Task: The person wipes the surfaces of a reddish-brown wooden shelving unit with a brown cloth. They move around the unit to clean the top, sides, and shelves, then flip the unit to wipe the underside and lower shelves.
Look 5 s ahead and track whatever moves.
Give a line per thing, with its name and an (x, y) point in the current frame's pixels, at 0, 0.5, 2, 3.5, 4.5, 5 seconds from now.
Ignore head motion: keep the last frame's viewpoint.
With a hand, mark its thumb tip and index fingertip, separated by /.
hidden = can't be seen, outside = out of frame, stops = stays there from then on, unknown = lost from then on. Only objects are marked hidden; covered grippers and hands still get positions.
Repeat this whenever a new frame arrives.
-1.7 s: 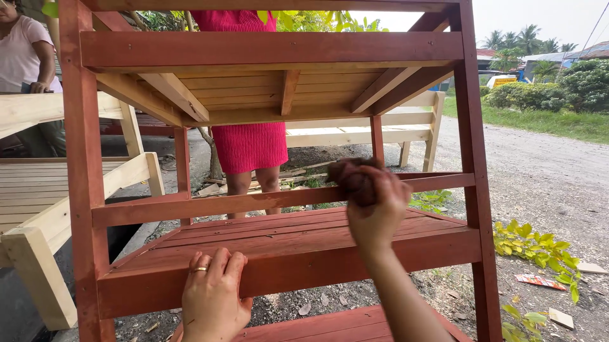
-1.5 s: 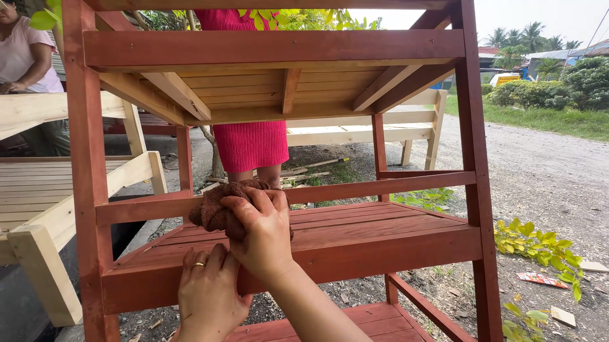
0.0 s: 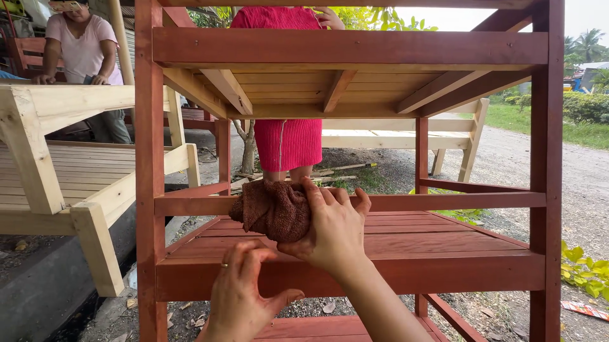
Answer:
brown cloth: (276, 209) (293, 208) (213, 213) (143, 319) (340, 285) (519, 273)
left hand: (303, 290)/(273, 248) (318, 242)/(315, 189) (228, 225)/(216, 198) (157, 317)/(121, 312) (275, 312)/(259, 255) (288, 309)/(283, 265)
right hand: (284, 251)/(309, 178) (317, 245)/(322, 156) (363, 274)/(361, 241) (330, 240)/(319, 223) (308, 298)/(326, 277) (494, 286)/(520, 261)

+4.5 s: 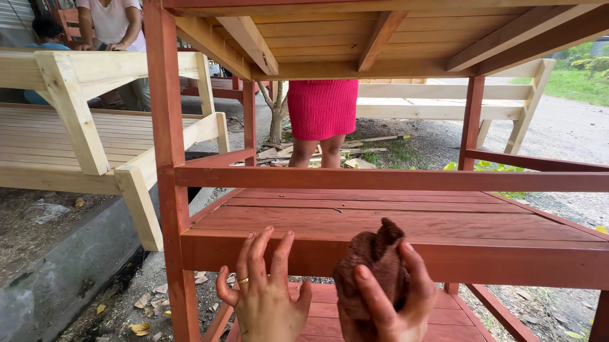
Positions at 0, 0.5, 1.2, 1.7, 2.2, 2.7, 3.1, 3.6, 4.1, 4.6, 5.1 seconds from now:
brown cloth: (373, 271) (597, 269) outside outside outside outside outside outside outside outside outside
left hand: (300, 286)/(284, 229) (314, 284)/(309, 241) (322, 250)/(318, 211) (318, 316)/(312, 297) (313, 329)/(311, 337) (300, 322)/(297, 332) (302, 322)/(299, 329) (300, 314)/(295, 324) (295, 312)/(286, 322) (298, 313)/(292, 317) (302, 311)/(295, 320)
right hand: (336, 281)/(358, 262) (558, 280)/(602, 255) outside/(322, 339) outside/(348, 335) outside/(470, 341) outside outside/(456, 334) outside outside outside outside/(521, 338)

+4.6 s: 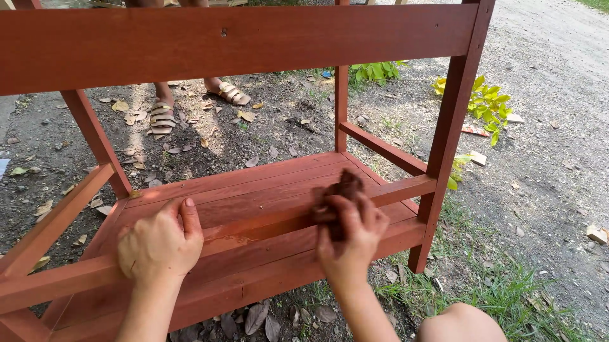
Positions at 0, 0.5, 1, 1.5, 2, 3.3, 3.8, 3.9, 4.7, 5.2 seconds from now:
brown cloth: (340, 204) (415, 162) (372, 205) (234, 234) (249, 230) (126, 259) (240, 236) (161, 260) (93, 278) (192, 247)
left hand: (189, 200)/(185, 207) (193, 198)/(190, 210) (197, 197)/(196, 205) (203, 190)/(199, 195) (208, 188)/(205, 194) (116, 276)/(123, 232) (237, 234)/(239, 211) (158, 254)/(170, 221) (54, 297)/(93, 242) (201, 252)/(188, 232)
right hand: (326, 223)/(335, 200) (405, 169)/(410, 160) (358, 180)/(370, 171) (246, 256)/(227, 187) (269, 245)/(264, 186) (261, 173)/(263, 142) (268, 169)/(275, 133) (264, 172)/(271, 137) (269, 177)/(275, 141) (266, 180)/(275, 144)

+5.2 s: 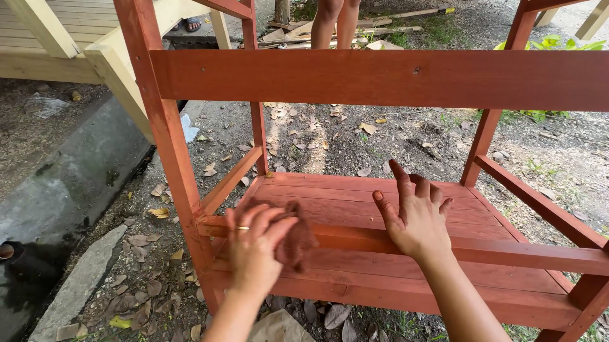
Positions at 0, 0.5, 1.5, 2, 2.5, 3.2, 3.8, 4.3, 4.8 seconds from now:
brown cloth: (290, 237) (228, 240) (222, 246) (219, 221) (308, 229) (340, 232) (366, 229) (368, 243) (441, 243)
left hand: (296, 245)/(292, 223) (220, 252)/(220, 228) (234, 248)/(213, 242) (223, 221)/(208, 210) (312, 240)/(301, 230) (353, 238)/(336, 226) (338, 179)/(320, 184) (323, 191)/(319, 186) (308, 189)/(307, 180)
right hand: (376, 196)/(394, 162) (379, 195)/(398, 164) (368, 198)/(388, 163) (366, 198)/(388, 163) (376, 196)/(395, 161) (384, 196)/(375, 166) (362, 219)/(367, 175) (365, 216)/(364, 196) (437, 251)/(420, 214)

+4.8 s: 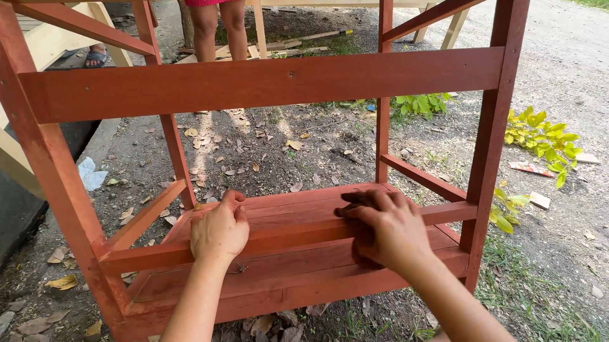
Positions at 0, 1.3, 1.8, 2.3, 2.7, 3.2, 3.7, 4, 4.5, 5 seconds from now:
brown cloth: (366, 231) (363, 264) (335, 268) (427, 250) (172, 294) (298, 273) (293, 268) (372, 263) (272, 275) (465, 258)
left hand: (241, 208)/(239, 199) (245, 191)/(248, 185) (237, 192)/(242, 187) (242, 191)/(247, 184) (255, 194)/(254, 187) (266, 185)/(265, 186) (268, 183)/(263, 180) (269, 187)/(267, 183) (264, 190)/(259, 182) (256, 197)/(253, 190)
right hand: (365, 239)/(345, 210) (345, 274)/(339, 261) (319, 283)/(324, 267) (407, 250)/(426, 235) (152, 335)/(126, 326) (265, 308)/(254, 300) (255, 311)/(245, 298) (351, 292)/(351, 284) (226, 326)/(208, 315) (449, 263)/(448, 252)

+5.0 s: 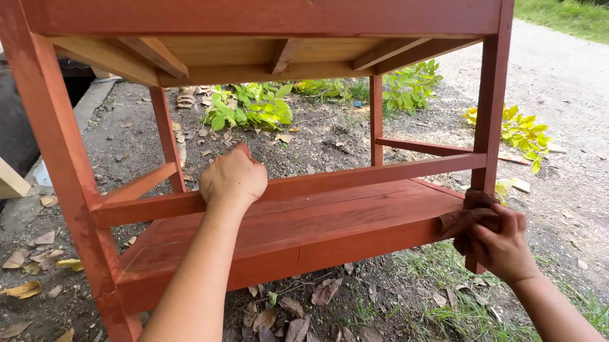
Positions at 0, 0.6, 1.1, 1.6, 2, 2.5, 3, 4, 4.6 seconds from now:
brown cloth: (473, 220) (370, 135) (316, 41) (297, 59) outside outside outside outside hidden
left hand: (253, 168)/(249, 163) (257, 165)/(254, 166) (267, 191)/(261, 190) outside outside outside outside outside outside
right hand: (456, 228)/(455, 216) (374, 127)/(388, 110) (309, 52)/(309, 25) (281, 77)/(280, 32) outside outside outside outside unknown

